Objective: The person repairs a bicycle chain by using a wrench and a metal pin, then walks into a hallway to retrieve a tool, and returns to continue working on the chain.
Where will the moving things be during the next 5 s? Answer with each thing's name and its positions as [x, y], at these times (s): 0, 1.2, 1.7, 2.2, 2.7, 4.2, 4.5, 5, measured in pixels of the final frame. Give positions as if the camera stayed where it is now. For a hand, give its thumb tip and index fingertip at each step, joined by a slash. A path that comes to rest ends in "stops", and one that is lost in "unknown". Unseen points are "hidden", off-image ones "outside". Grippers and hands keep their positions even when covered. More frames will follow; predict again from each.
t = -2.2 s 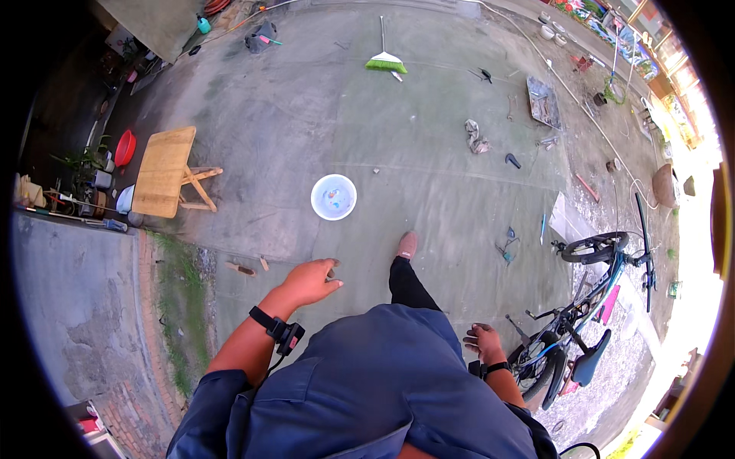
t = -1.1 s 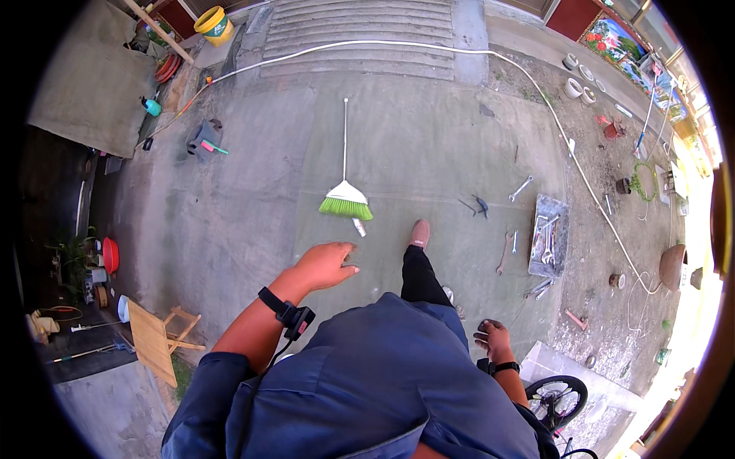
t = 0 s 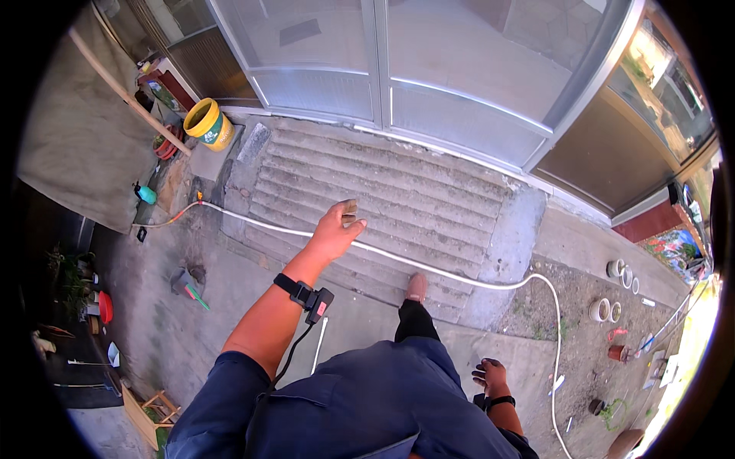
aluminium-framed screen door: [301, 48] outside outside [182, 1] outside stops
left hand: [363, 224]/[351, 204] [371, 18]/[353, 20] [289, 85]/[274, 92] [233, 115]/[244, 120] [250, 57]/[255, 67] outside/[268, 6] outside/[257, 3] outside
right hand: [484, 359]/[482, 358] [501, 134]/[500, 142] [438, 88]/[438, 95] [348, 76]/[349, 82] [342, 37]/[345, 45] outside/[357, 0] outside outside

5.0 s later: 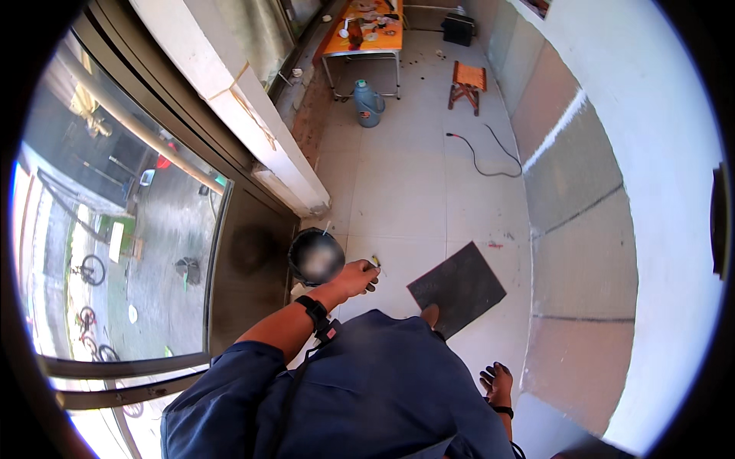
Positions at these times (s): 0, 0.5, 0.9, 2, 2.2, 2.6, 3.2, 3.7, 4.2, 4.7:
left hand: [377, 271]/[375, 274] [404, 205]/[403, 207] [412, 128]/[407, 131] [399, 40]/[402, 42] [400, 32]/[402, 35] [408, 20]/[406, 22] [420, 7]/[418, 11] [418, 2]/[417, 6] outside/[427, 1] outside
right hand: [497, 365]/[495, 364] [533, 254]/[530, 257] [532, 180]/[530, 186] [485, 58]/[486, 65] [481, 50]/[482, 56] [478, 35]/[478, 40] [476, 22]/[477, 27] [470, 7]/[469, 12] outside/[464, 5] [464, 3]/[463, 7]

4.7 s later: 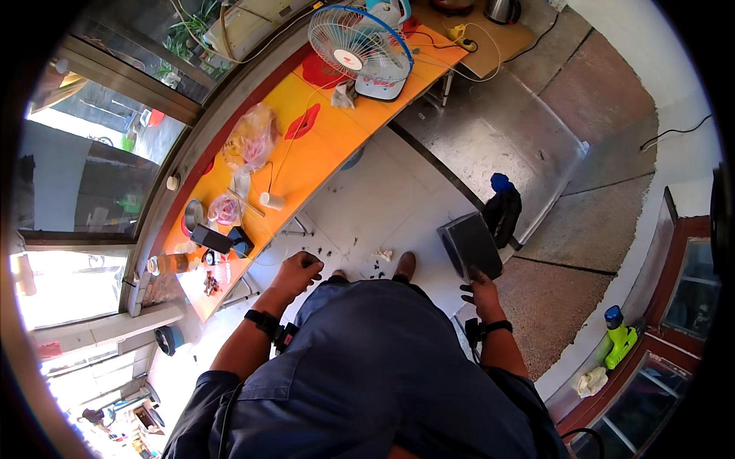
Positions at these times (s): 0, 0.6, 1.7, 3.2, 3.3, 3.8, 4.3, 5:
left hand: [320, 265]/[317, 266] [333, 219]/[330, 222] [356, 133]/[355, 142] [461, 186]/[461, 191] [468, 181]/[469, 187] [487, 171]/[487, 176] [489, 168]/[489, 174] [494, 172]/[494, 177]
right hand: [475, 275]/[469, 272] [495, 255]/[481, 259] [491, 80]/[485, 97] [445, 60]/[443, 68] [442, 59]/[439, 66] [455, 57]/[454, 64] stops

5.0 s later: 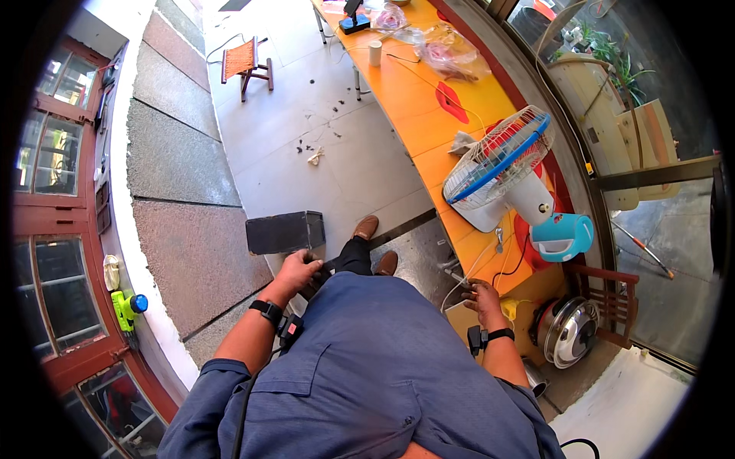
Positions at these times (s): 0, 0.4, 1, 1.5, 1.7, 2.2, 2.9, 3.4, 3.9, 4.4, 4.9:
left hand: [321, 263]/[318, 262] [321, 263]/[318, 263] [323, 264]/[319, 263] [324, 263]/[320, 261] [323, 262]/[319, 261] [323, 264]/[317, 264] [320, 267]/[316, 268] [316, 265]/[314, 266] [344, 242]/[340, 242] [376, 223]/[370, 219] [195, 223]/[191, 224]
right hand: [476, 286]/[470, 281] [476, 286]/[471, 280] [476, 283]/[470, 278] [476, 283]/[470, 277] [475, 282]/[469, 277] [476, 282]/[470, 277] [475, 281]/[469, 276] [467, 283]/[463, 280] [449, 342]/[446, 336] [418, 348]/[414, 343] [449, 268]/[442, 266]

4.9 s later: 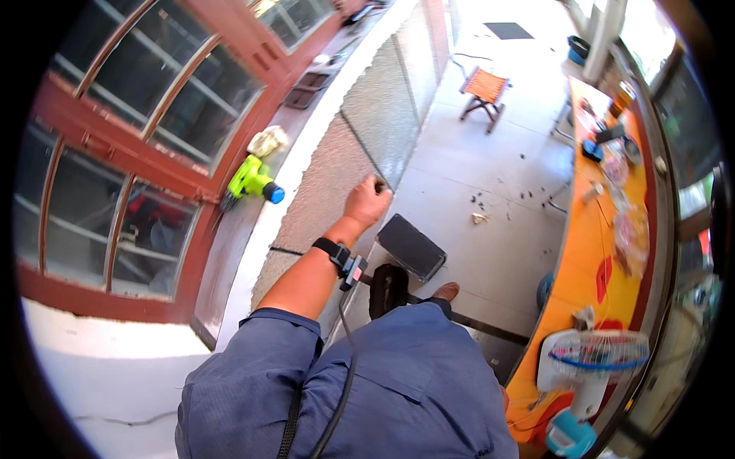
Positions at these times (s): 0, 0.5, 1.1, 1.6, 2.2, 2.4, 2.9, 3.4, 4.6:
metal locking pliers: hidden [359, 25] [359, 25] [359, 25] [359, 25] [359, 25] [359, 25] [406, 16] outside
left hand: [388, 191]/[381, 185] [351, 203]/[340, 198] [353, 188]/[320, 163] [369, 171]/[342, 149] [393, 93]/[372, 86] [388, 61]/[374, 62] [363, 37]/[349, 35] [401, 11]/[400, 21] [520, 1]/[521, 4]
right hand: [494, 387]/[491, 382] [518, 303]/[512, 300] [530, 271]/[524, 270] [544, 261]/[537, 260] [564, 194]/[558, 195] [561, 178]/[555, 180] [546, 122]/[541, 125] [537, 96]/[533, 100] [584, 54]/[582, 57]

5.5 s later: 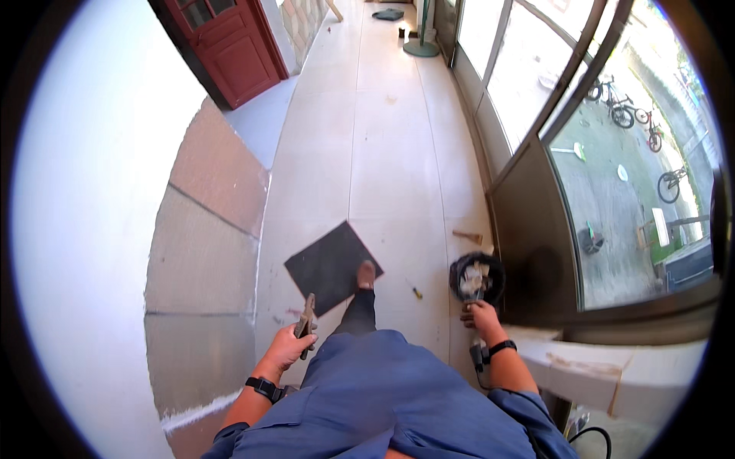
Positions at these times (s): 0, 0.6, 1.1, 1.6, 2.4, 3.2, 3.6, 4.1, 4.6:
metal locking pliers: [305, 325] [358, 141] [389, 83] [433, 51] [508, 55] [525, 70] [524, 65] [525, 62] [535, 66]
aluminium-framed screen door: [526, 80] [526, 80] [526, 80] [542, 46] [588, 75] [615, 121] [608, 133] [594, 127] [548, 120]
left hand: [314, 335]/[313, 331] [361, 149]/[360, 157] [389, 88]/[391, 92] [431, 54]/[431, 57] [502, 56]/[504, 59] [521, 71]/[522, 73] [518, 66]/[520, 68] [520, 63]/[521, 65] [530, 65]/[530, 67]
right hand: [469, 308]/[463, 305] [481, 234]/[477, 233] [504, 95]/[503, 96] [535, 21]/[538, 21] [591, 53]/[595, 55] [604, 100]/[609, 104] [585, 107]/[591, 110] [563, 110]/[567, 116] [538, 111]/[539, 118]

